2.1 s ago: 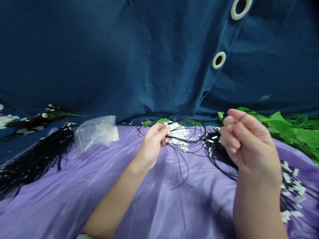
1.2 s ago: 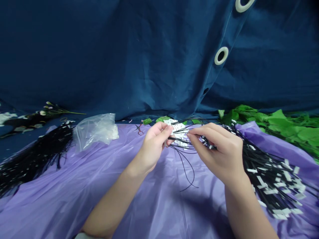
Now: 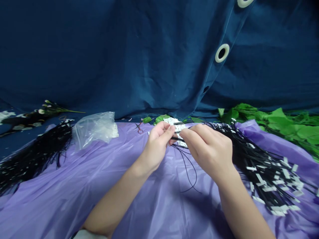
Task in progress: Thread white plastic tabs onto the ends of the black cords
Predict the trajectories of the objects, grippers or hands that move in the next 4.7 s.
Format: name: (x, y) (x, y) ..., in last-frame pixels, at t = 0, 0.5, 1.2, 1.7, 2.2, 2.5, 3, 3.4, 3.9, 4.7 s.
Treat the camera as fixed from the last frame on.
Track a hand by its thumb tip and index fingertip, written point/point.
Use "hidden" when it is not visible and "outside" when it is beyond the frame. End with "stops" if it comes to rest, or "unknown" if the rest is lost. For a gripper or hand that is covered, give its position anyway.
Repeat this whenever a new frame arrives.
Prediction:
small bunch of looped black cords with white tabs: (178, 138) (177, 137) (176, 114) (164, 110) (180, 122) (185, 129) (183, 132) (182, 132) (178, 133) (177, 120)
left hand: (178, 124)/(173, 132) (177, 123)/(173, 131) (151, 108)/(150, 116) (141, 102)/(140, 112) (164, 112)/(161, 120) (171, 116)/(168, 126) (173, 120)/(169, 131) (175, 121)/(170, 130) (177, 122)/(170, 131) (158, 112)/(155, 118)
right hand: (186, 133)/(183, 134) (183, 133)/(182, 133) (170, 159)/(169, 157) (266, 166)/(267, 175) (252, 146)/(249, 150) (196, 136)/(193, 136) (192, 135)/(188, 138) (193, 136)/(187, 135) (186, 136)/(181, 135) (195, 137)/(189, 141)

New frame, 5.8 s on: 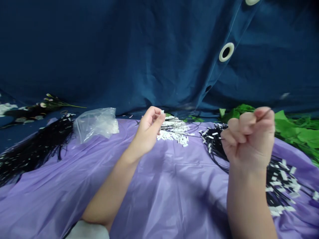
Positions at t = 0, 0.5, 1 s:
small bunch of looped black cords with white tabs: (178, 121) (184, 128) (186, 129)
left hand: (167, 113)/(164, 118) (180, 122)/(177, 125) (181, 123)/(182, 127)
right hand: (257, 122)/(259, 115) (191, 132)/(190, 132) (194, 133)/(193, 133)

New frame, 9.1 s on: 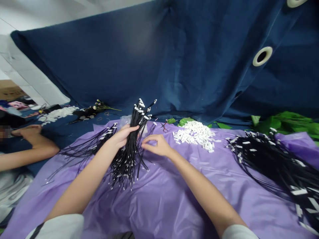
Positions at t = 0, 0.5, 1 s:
large bundle of straight black cords with white tabs: (131, 143) (151, 146) (147, 143)
left hand: (142, 127)/(139, 129) (160, 149)/(159, 135) (116, 139)/(101, 142)
right hand: (143, 142)/(145, 141) (155, 126)/(152, 129) (155, 123)/(156, 119)

